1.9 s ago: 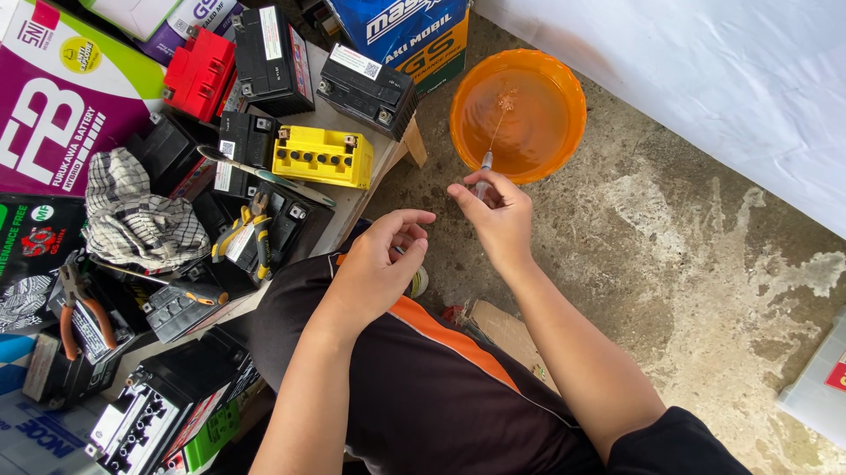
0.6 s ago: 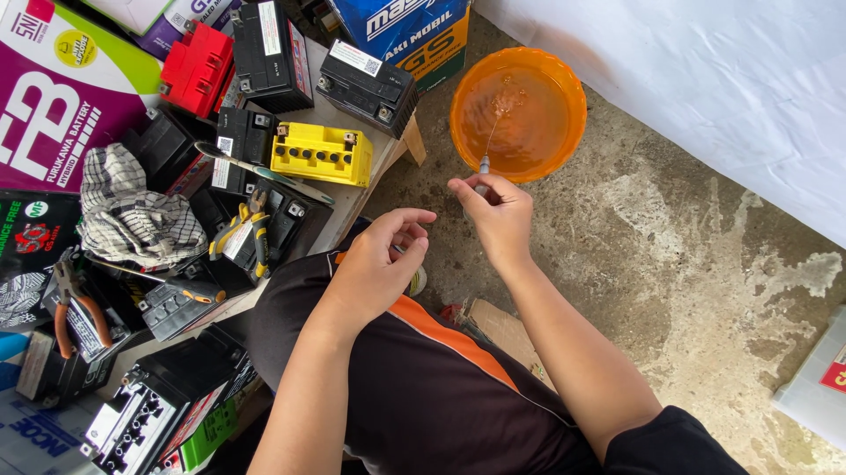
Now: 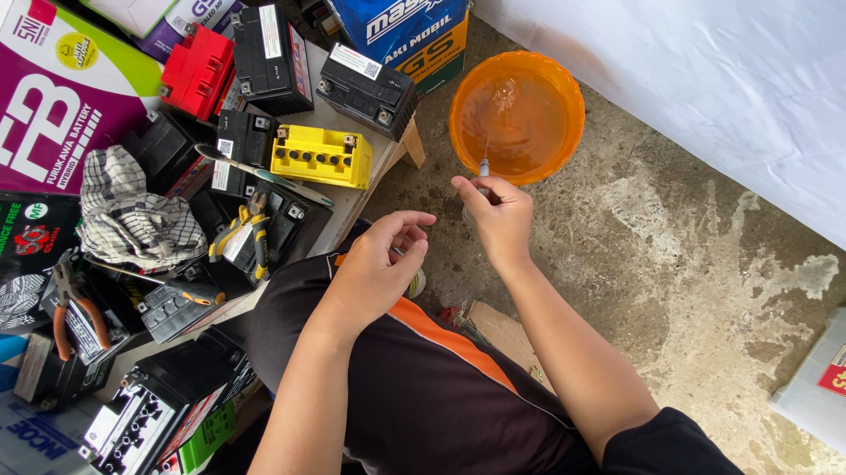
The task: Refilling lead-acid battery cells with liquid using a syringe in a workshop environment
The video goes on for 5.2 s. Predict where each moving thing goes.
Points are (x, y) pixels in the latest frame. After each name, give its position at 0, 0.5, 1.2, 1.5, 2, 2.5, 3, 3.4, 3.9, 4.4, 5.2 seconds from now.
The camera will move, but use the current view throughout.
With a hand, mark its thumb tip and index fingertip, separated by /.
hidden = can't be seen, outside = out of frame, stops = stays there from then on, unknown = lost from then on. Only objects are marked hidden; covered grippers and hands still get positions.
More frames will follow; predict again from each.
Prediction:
clear plastic syringe with needle: (484, 177) (488, 174) (397, 254) (236, 330) (84, 465) outside outside outside outside outside outside
left hand: (423, 246)/(432, 225) (423, 251)/(432, 228) (338, 459)/(354, 436) outside outside outside outside outside/(23, 417) outside/(4, 460) (5, 468)/(13, 442) outside/(8, 444)
right hand: (457, 179)/(465, 189) (460, 184)/(467, 189) (432, 258)/(409, 228) (252, 300)/(236, 291) (61, 443)/(80, 452) outside outside outside outside outside outside

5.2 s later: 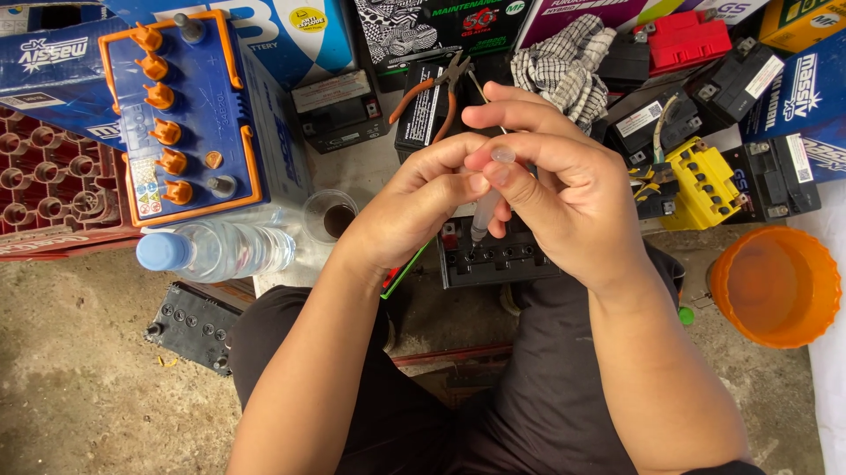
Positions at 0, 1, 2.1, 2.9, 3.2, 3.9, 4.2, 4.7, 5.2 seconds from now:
clear plastic syringe with needle: (488, 199) (485, 193) (480, 186) (482, 185) (482, 184) (485, 181) (484, 182) (485, 180) (489, 173)
left hand: (485, 178)/(510, 172) (480, 177)/(511, 117) (476, 174)/(502, 148) (477, 181)/(511, 140) (479, 175)/(511, 150) (477, 176)/(484, 180) (478, 177)/(486, 177) (479, 175)/(492, 171) (480, 174)/(501, 170)
right hand: (485, 167)/(474, 166) (488, 146)/(470, 138) (491, 133)/(464, 131) (490, 132)/(468, 131) (494, 127)/(468, 128) (496, 121)/(473, 121) (493, 118)/(472, 118) (497, 114)/(473, 116) (503, 96)/(478, 100)

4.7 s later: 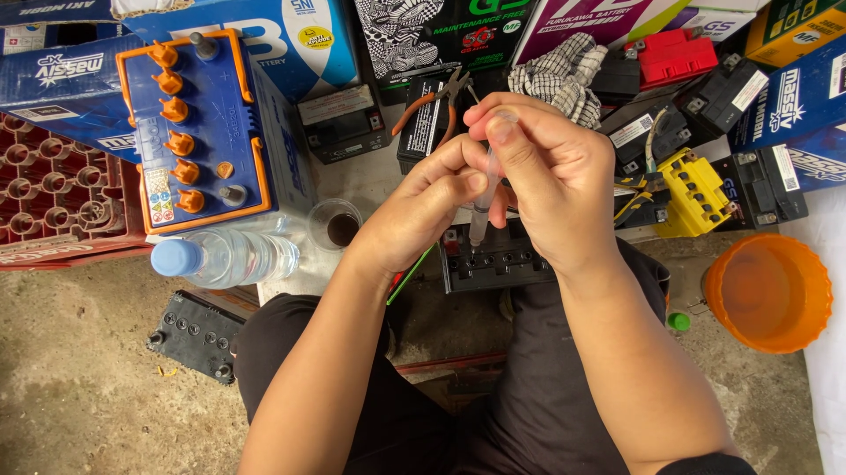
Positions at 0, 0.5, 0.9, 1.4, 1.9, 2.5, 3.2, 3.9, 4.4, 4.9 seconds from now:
clear plastic syringe with needle: (486, 186) (490, 179) (490, 178) (489, 177) (489, 175) (489, 183) (490, 188) (492, 195) (490, 214) (487, 226)
left hand: (480, 181)/(493, 178) (482, 181)/(501, 177) (480, 182)/(499, 178) (478, 182)/(496, 178) (479, 182)/(498, 180) (481, 198)/(495, 193) (483, 203)/(494, 195) (482, 212)/(491, 203) (477, 231)/(482, 219) (472, 252)/(471, 233)
right hand: (498, 124)/(475, 125) (504, 107)/(480, 110) (501, 102)/(478, 101) (501, 101)/(477, 95) (500, 98)/(478, 93) (493, 126)/(480, 133) (493, 132)/(481, 134) (492, 147)/(482, 153) (484, 186)/(479, 180) (512, 274)/(524, 193)

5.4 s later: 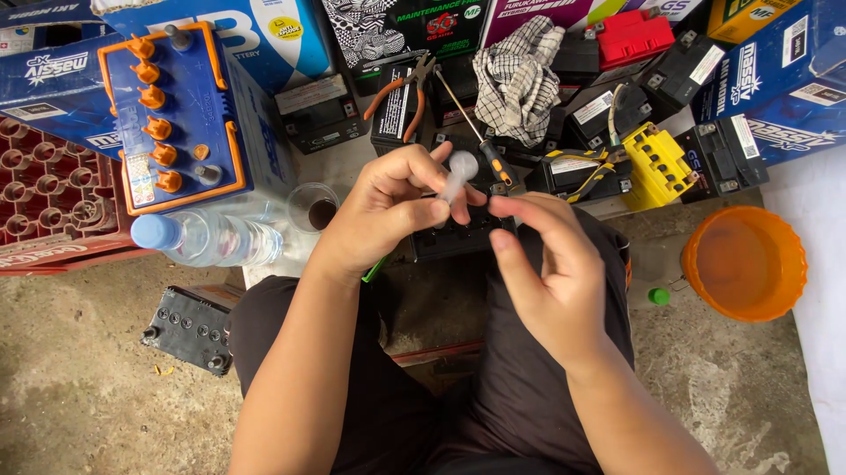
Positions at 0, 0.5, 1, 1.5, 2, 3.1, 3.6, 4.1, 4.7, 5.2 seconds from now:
clear plastic syringe with needle: (453, 185) (437, 175) (459, 207) (444, 200) (440, 188) (387, 176) (575, 324) (666, 342) (740, 320) (704, 288)
left hand: (443, 212)/(440, 201) (434, 198)/(426, 187) (455, 230)/(445, 210) (441, 224)/(430, 209) (437, 217)/(427, 200) (405, 199)/(412, 188) (576, 336)/(580, 329) (650, 346)/(667, 343) (697, 304)/(747, 309) (653, 274)/(679, 259)
right hand: (495, 241)/(497, 204) (448, 256)/(455, 203) (449, 255)/(469, 193) (448, 256)/(474, 184) (448, 256)/(473, 185) (454, 257)/(499, 171) (637, 461)/(673, 317) (606, 399)/(674, 326) (665, 332)/(730, 304) (651, 283)/(707, 269)

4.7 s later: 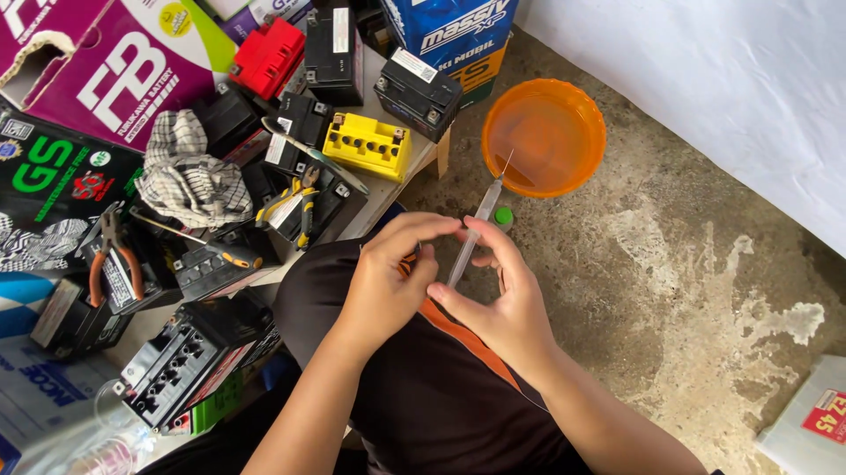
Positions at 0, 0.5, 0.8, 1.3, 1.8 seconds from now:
clear plastic syringe with needle: (475, 232) (481, 197) (482, 188) (477, 173) (475, 170)
left hand: (430, 250)/(458, 227) (415, 232)/(432, 198) (418, 225)/(431, 200) (423, 216)/(430, 201) (427, 215)/(434, 203)
right hand: (427, 293)/(467, 219) (433, 234)/(474, 178) (437, 209)/(470, 175) (431, 186)/(468, 158) (429, 188)/(460, 160)

